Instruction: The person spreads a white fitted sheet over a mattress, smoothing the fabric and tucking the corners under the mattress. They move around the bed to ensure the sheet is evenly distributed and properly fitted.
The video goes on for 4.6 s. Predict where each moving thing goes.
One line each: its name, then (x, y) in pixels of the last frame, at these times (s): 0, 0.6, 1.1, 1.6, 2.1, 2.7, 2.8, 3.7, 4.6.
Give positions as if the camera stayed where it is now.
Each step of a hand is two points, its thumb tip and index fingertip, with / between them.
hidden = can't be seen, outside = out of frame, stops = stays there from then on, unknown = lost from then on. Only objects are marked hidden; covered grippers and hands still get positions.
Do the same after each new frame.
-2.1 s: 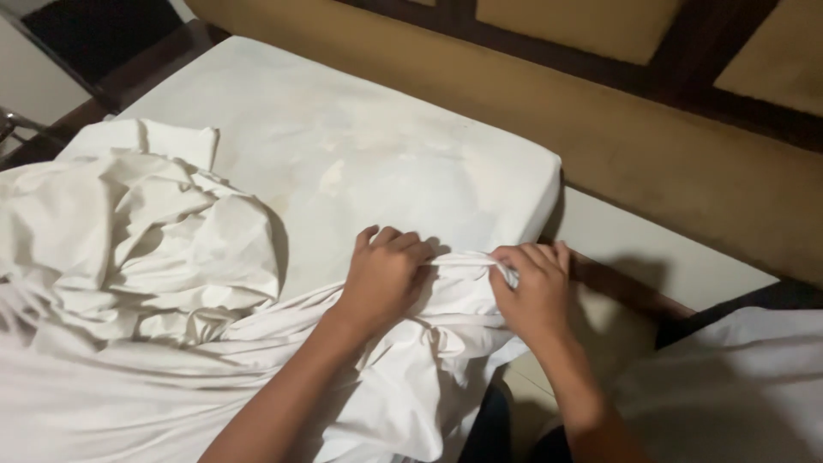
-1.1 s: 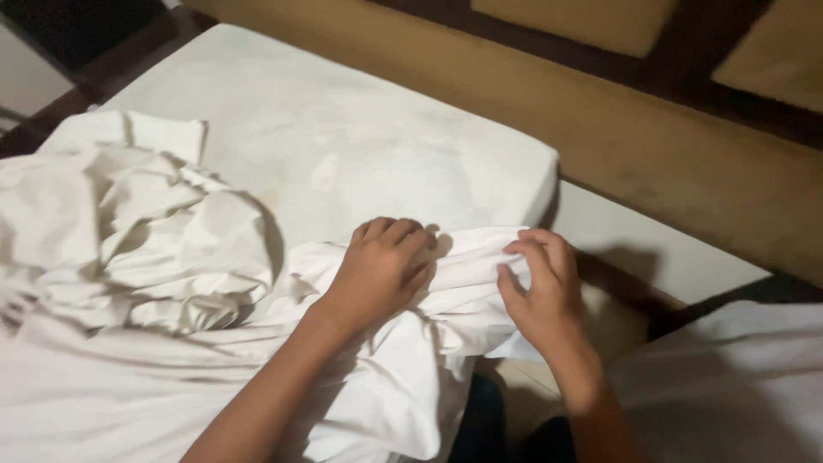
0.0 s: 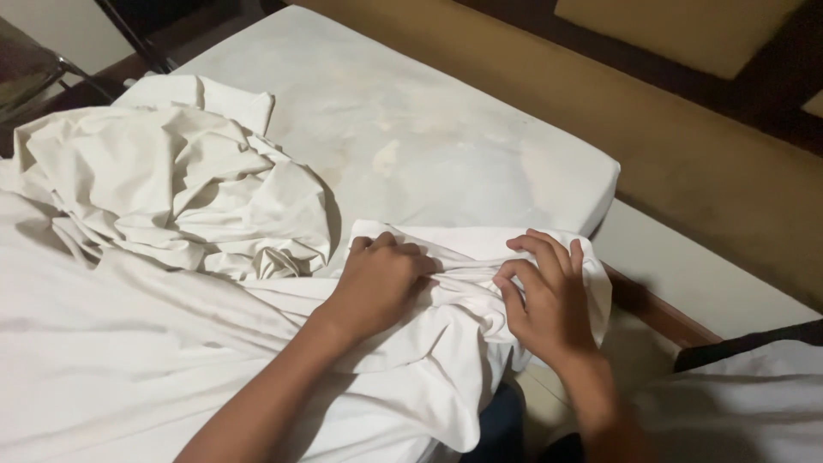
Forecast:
white fitted sheet: (251, 347) (259, 338) (261, 330) (315, 298) (337, 285) (333, 268) (337, 262) (347, 251) (377, 249)
left hand: (427, 289)/(433, 273) (455, 290)/(446, 282) (417, 257)/(417, 247) (465, 205)/(468, 195) (495, 185)/(498, 175) (459, 198)/(464, 162) (453, 199)/(456, 167) (451, 160)/(450, 157) (552, 180)/(554, 172)
right hand: (501, 282)/(506, 282) (503, 277)/(512, 264) (489, 251)/(495, 243) (540, 231)/(546, 218) (570, 200)/(577, 191) (522, 186)/(527, 150) (509, 188)/(510, 157) (525, 155)/(532, 147) (618, 202)/(630, 199)

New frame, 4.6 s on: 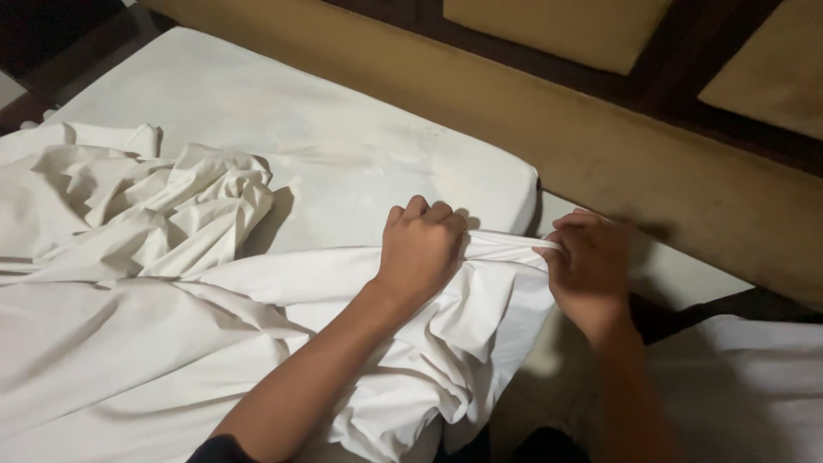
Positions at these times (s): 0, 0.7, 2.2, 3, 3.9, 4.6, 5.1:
white fitted sheet: (264, 347) (174, 387) (226, 363) (197, 379) (149, 397) (252, 296) (281, 284)
left hand: (462, 236)/(463, 227) (351, 266)/(349, 266) (468, 253)/(469, 247) (409, 271)/(401, 260) (332, 272)/(326, 274) (439, 174)/(436, 173) (467, 180)/(463, 179)
right hand: (541, 248)/(552, 246) (417, 265)/(423, 235) (564, 259)/(567, 254) (507, 278)/(521, 259) (446, 271)/(436, 262) (542, 208)/(538, 185) (558, 203)/(554, 187)

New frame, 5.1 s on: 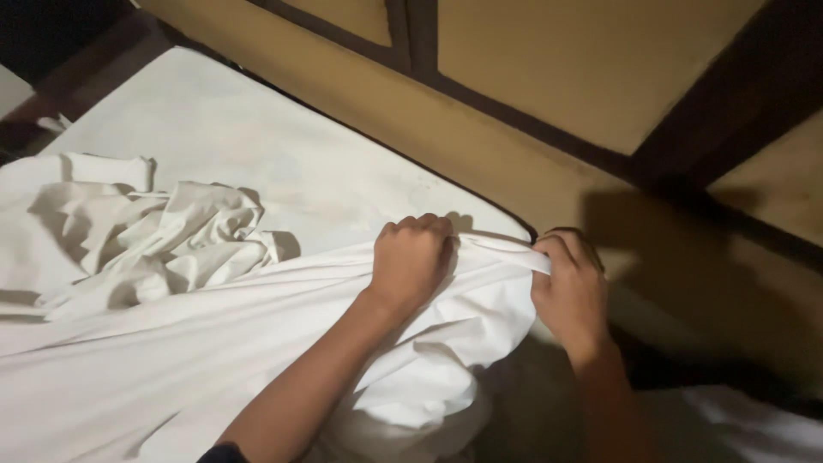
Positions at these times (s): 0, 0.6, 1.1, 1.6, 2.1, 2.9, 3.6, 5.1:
white fitted sheet: (264, 354) (203, 428) (173, 444) (180, 434) (169, 423) (175, 393) (212, 402) (257, 376)
left hand: (450, 241)/(446, 239) (383, 335)/(381, 300) (341, 357)/(343, 326) (361, 359)/(361, 335) (350, 353)/(347, 323) (343, 338)/(329, 292) (358, 342)/(347, 298) (431, 308)/(425, 265)
right hand: (541, 263)/(537, 249) (441, 336)/(451, 297) (431, 341)/(435, 318) (437, 336)/(441, 315) (433, 327)/(437, 311) (411, 300)/(402, 266) (437, 290)/(443, 253) (473, 265)/(462, 246)

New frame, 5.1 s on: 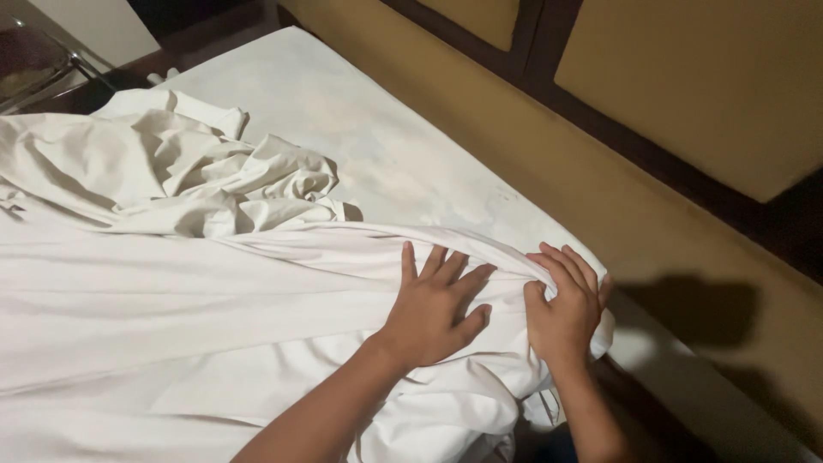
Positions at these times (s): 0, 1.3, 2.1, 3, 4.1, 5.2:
white fitted sheet: (289, 334) (324, 342) (338, 307) (354, 300) (348, 310) (298, 349)
left hand: (485, 314)/(488, 268) (537, 268)/(532, 258) (543, 234)/(541, 212) (581, 207)/(571, 201) (566, 255)/(561, 236) (484, 351)/(489, 319)
right hand: (535, 285)/(528, 262) (595, 297)/(606, 283) (598, 263)/(599, 252) (621, 231)/(626, 231) (610, 258)/(616, 258) (515, 351)/(515, 318)

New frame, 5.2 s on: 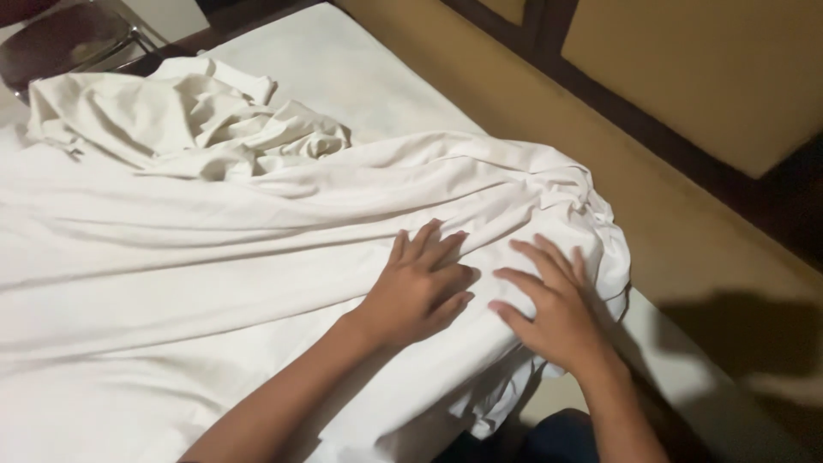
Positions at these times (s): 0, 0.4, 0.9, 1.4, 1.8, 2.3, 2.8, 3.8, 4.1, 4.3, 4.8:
white fitted sheet: (296, 283) (236, 327) (217, 352) (243, 335) (269, 316) (299, 299) (319, 286) (336, 265) stops
left hand: (464, 303)/(472, 274) (430, 388)/(425, 332) (425, 399)/(422, 388) (458, 337)/(453, 320) (501, 338)/(506, 305) (525, 329)/(519, 311) (541, 291)/(540, 277) (542, 243)/(529, 194) (538, 244)/(540, 202) (531, 267)/(539, 242) (549, 229)/(547, 215)
right hand: (495, 308)/(498, 277) (457, 372)/(447, 336) (480, 363)/(476, 362) (503, 317)/(505, 312) (554, 321)/(536, 298) (567, 294)/(557, 290) (578, 271)/(577, 267) (549, 230)/(559, 201) (559, 241)/(566, 214) (568, 271)/(578, 251) (595, 250)/(601, 245)

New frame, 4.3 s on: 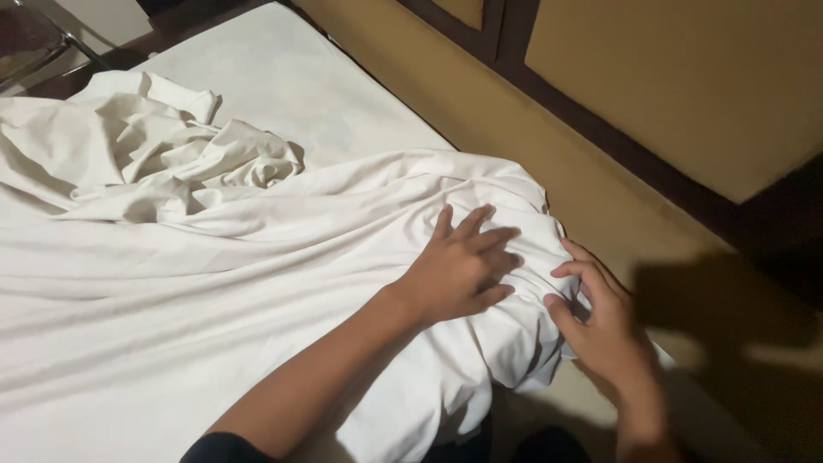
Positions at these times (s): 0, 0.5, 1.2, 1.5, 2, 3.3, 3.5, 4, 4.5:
white fitted sheet: (283, 309) (284, 308) (299, 301) (306, 297) (300, 301) (230, 356) (220, 352) (248, 336) (263, 323)
left hand: (506, 295)/(514, 266) (523, 252)/(520, 237) (530, 268)/(545, 255) (534, 270)/(533, 258) (518, 230)/(511, 230) (459, 376)/(455, 307) (445, 379)/(443, 307) (450, 377)/(447, 306) (454, 370)/(450, 301)
right hand: (546, 297)/(556, 275) (574, 271)/(580, 266) (568, 292)/(583, 271) (584, 276)/(591, 274) (568, 250)/(570, 236) (473, 339)/(483, 293) (462, 340)/(489, 292) stops

